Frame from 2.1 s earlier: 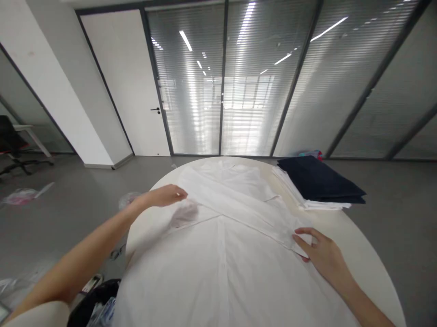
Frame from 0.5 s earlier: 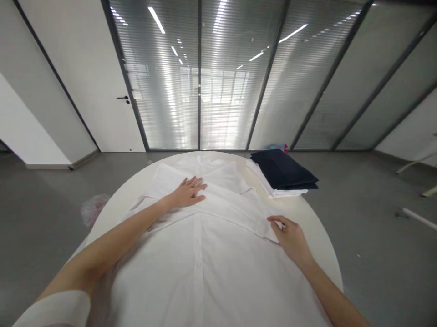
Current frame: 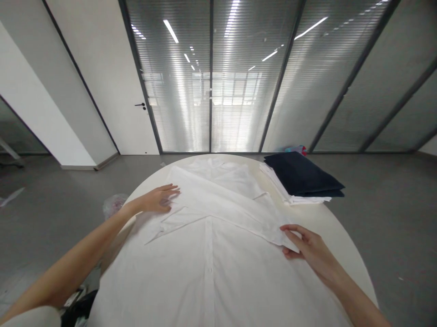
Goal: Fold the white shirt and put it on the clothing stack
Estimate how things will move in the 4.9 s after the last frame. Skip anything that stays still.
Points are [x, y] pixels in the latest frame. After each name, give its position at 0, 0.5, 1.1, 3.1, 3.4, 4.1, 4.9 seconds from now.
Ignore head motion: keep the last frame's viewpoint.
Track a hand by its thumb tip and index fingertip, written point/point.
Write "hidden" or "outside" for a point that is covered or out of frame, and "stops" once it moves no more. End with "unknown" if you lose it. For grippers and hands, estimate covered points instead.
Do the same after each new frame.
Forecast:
white button-up shirt: [210, 240] [209, 241] [209, 244] [209, 235] [209, 235] [212, 231] [213, 232]
left hand: [170, 206]/[180, 193] [156, 196]/[157, 196] [181, 196]/[186, 196] [191, 169]/[185, 166] [201, 155]/[200, 156] [199, 168]/[204, 168] [209, 170]/[211, 163]
right hand: [282, 229]/[280, 230] [276, 236]/[274, 236] [277, 237]/[273, 237] [248, 230]/[247, 211] unknown

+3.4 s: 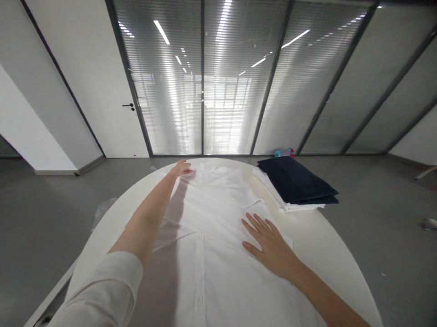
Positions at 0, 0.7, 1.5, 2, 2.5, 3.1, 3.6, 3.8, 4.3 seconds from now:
left hand: [192, 160]/[191, 161] [190, 173]/[195, 173] [201, 176]/[203, 168] [200, 176]/[203, 169] [197, 174]/[197, 168] [191, 172]/[190, 166] [193, 172]/[191, 171] [192, 172]/[191, 171] [194, 175]/[195, 174]

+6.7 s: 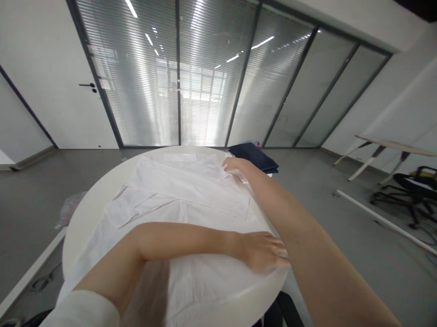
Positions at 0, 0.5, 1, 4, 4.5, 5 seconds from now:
white button-up shirt: [184, 218] [183, 216] [182, 217] [174, 219] [175, 219] [172, 211]

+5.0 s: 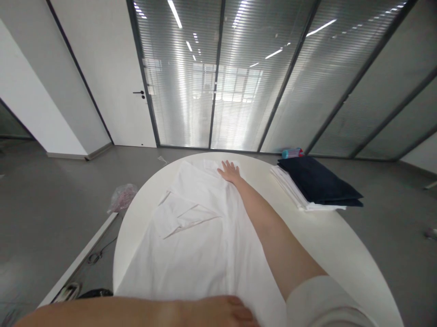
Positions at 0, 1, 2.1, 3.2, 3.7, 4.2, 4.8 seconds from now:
white button-up shirt: [208, 232] [211, 232] [212, 230] [208, 239] [213, 240] [228, 242] [231, 243]
left hand: outside [235, 317]/[230, 318] outside/[221, 322] [171, 179]/[171, 178] [181, 182]/[177, 182] [200, 165]/[198, 166] [220, 173]/[217, 168]
right hand: [218, 169]/[222, 162] [223, 198]/[230, 197] [222, 170]/[228, 163] [134, 305]/[126, 307] outside outside outside

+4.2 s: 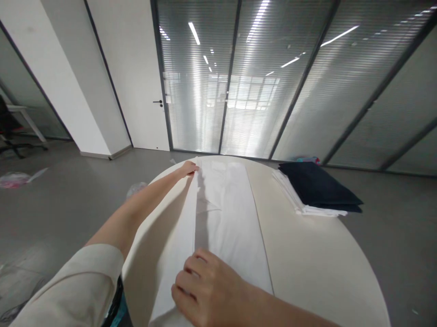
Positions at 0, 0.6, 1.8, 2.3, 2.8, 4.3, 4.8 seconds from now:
white button-up shirt: [222, 232] [225, 233] [228, 229] [229, 229] [226, 230] [233, 229] [236, 234]
left hand: [205, 165]/[203, 166] [222, 174]/[221, 169] [225, 176]/[224, 173] [225, 175]/[225, 174] [234, 173]/[231, 169] [221, 175]/[218, 167] [222, 175]/[220, 170]
right hand: [178, 291]/[187, 298] [200, 305]/[202, 307] [226, 321]/[238, 321] [233, 314]/[244, 326] unknown

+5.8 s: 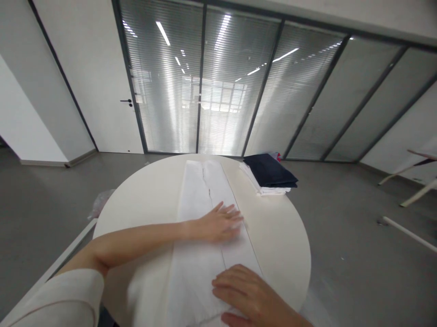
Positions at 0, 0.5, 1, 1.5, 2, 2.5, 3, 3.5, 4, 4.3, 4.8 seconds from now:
white button-up shirt: [212, 223] [212, 225] [211, 228] [211, 226] [210, 228] [209, 208] stops
left hand: [237, 230]/[244, 218] [232, 303]/[248, 282] outside/[201, 315] [177, 313]/[210, 294] [171, 289]/[200, 274] [178, 230]/[179, 233] [180, 230]/[181, 224] [182, 230]/[180, 233] [181, 231]/[179, 233] [180, 231]/[179, 234] [206, 227]/[210, 219]
right hand: [224, 315]/[211, 293] [265, 274]/[248, 269] [261, 271]/[246, 261] [276, 294]/[254, 279] [257, 263]/[242, 255] [243, 228]/[246, 240] [243, 229]/[244, 234] [245, 232]/[241, 225] [244, 232]/[241, 226] [244, 231]/[241, 226] [230, 214]/[227, 207]

